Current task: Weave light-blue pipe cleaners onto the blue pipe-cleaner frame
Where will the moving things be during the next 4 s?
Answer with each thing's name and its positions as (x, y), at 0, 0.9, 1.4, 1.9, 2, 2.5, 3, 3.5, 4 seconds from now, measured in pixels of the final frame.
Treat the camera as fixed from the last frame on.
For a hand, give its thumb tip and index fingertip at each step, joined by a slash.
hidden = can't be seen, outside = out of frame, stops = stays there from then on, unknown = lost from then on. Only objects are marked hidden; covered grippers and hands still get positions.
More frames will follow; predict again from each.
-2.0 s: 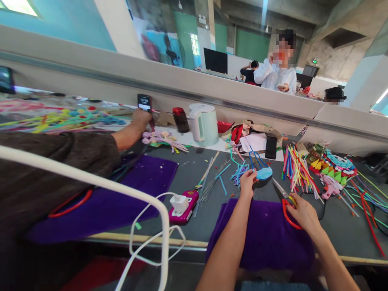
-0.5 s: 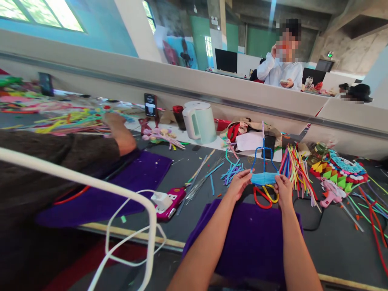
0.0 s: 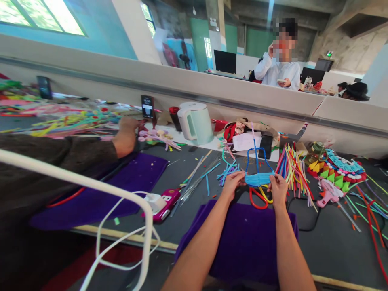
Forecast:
left hand: (246, 173)/(247, 174) (246, 175)/(247, 175) (246, 175)/(247, 174) (248, 175)/(249, 172) (248, 176)/(249, 173) (248, 175)/(250, 173) (250, 176)/(251, 173) (253, 181)/(253, 173) (253, 180)/(252, 173)

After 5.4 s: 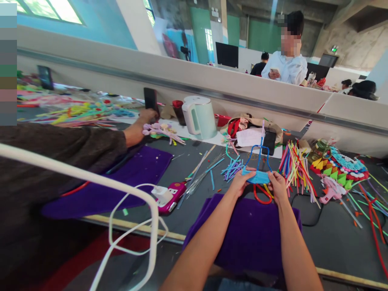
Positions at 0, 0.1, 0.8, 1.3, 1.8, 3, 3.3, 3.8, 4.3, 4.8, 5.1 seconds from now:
right hand: (270, 174)/(268, 175) (268, 174)/(268, 177) (266, 175)/(267, 168) (258, 178)/(257, 172) (259, 177)/(259, 170) stops

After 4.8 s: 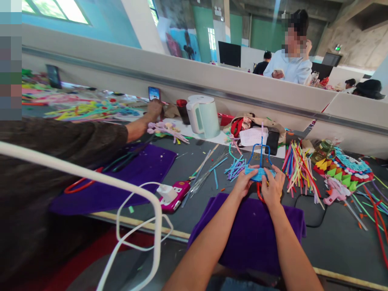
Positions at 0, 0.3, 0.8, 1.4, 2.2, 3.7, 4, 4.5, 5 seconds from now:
left hand: (258, 171)/(258, 167) (257, 171)/(258, 167) (257, 171)/(258, 167) (257, 170)/(258, 166) (256, 172)/(257, 167) (255, 170)/(255, 170) (256, 172)/(255, 172) (259, 175)/(258, 176) (258, 176)/(258, 179)
right hand: (265, 176)/(264, 169) (265, 176)/(264, 169) (265, 176)/(264, 169) (265, 176)/(264, 169) (264, 177)/(263, 170) (270, 174)/(271, 169) (273, 174)/(272, 173) (272, 176)/(270, 181) (270, 178)/(270, 182)

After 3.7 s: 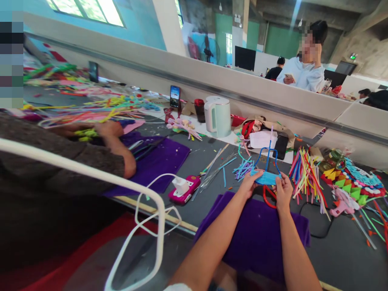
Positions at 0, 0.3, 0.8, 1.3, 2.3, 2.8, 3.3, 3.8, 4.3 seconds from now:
blue pipe-cleaner frame with light-blue weaving: (267, 172) (268, 175) (268, 177) (269, 179) (271, 176) (270, 175) (273, 174) (275, 180) (278, 186)
left hand: (263, 173)/(263, 172) (265, 174)/(263, 175) (267, 177)/(265, 179) (266, 179)/(266, 182) (265, 174)/(267, 175) (260, 170)/(266, 175) (264, 173)/(269, 174) (269, 180)/(269, 172) (273, 187)/(273, 176)
right hand: (278, 178)/(279, 174) (281, 178)/(280, 177) (280, 180)/(278, 185) (278, 182)/(277, 186) (284, 180)/(277, 181) (281, 183)/(280, 177) (287, 183)/(292, 175) (292, 181)/(287, 181) (291, 173)/(287, 177)

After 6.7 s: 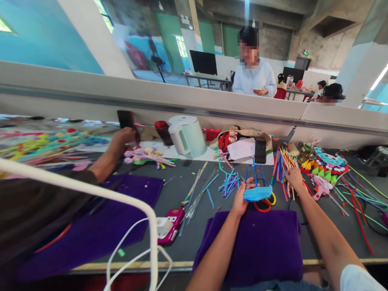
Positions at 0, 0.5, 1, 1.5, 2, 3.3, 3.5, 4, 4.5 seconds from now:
blue pipe-cleaner frame with light-blue weaving: (257, 188) (259, 189) (264, 187) (256, 182) (257, 182) (259, 184) (261, 186) (260, 183) (261, 181)
light-blue pipe cleaner: hidden (297, 168) (260, 182) (262, 176) (264, 176) (268, 176) (265, 178) (254, 179) (254, 184)
left hand: (244, 182)/(253, 179) (253, 189)/(253, 180) (252, 185)/(259, 175) (248, 176)/(253, 175) (255, 182)/(253, 176) (257, 184)/(255, 176) (256, 180)/(250, 171) (259, 182)/(256, 177) (261, 187)/(258, 182)
right hand: (286, 173)/(287, 175) (309, 179)/(307, 183) (281, 197)/(283, 202) (280, 172)/(281, 169) (276, 172)/(275, 174) (280, 172)/(280, 174) (274, 174)/(274, 175) (269, 175)/(268, 176) (272, 174)/(270, 175)

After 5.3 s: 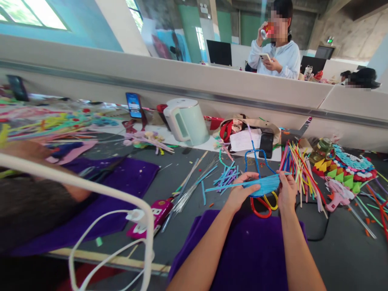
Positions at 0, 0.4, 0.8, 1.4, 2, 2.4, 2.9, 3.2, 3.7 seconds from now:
light-blue pipe cleaner: (246, 184) (242, 185) (237, 186) (233, 189) (235, 185) (237, 182) stops
left hand: (260, 187)/(258, 177) (259, 185)/(258, 176) (259, 184)/(257, 175) (257, 183)/(245, 161) (258, 182)/(257, 177) (258, 183)/(256, 178) (256, 181)/(253, 176) stops

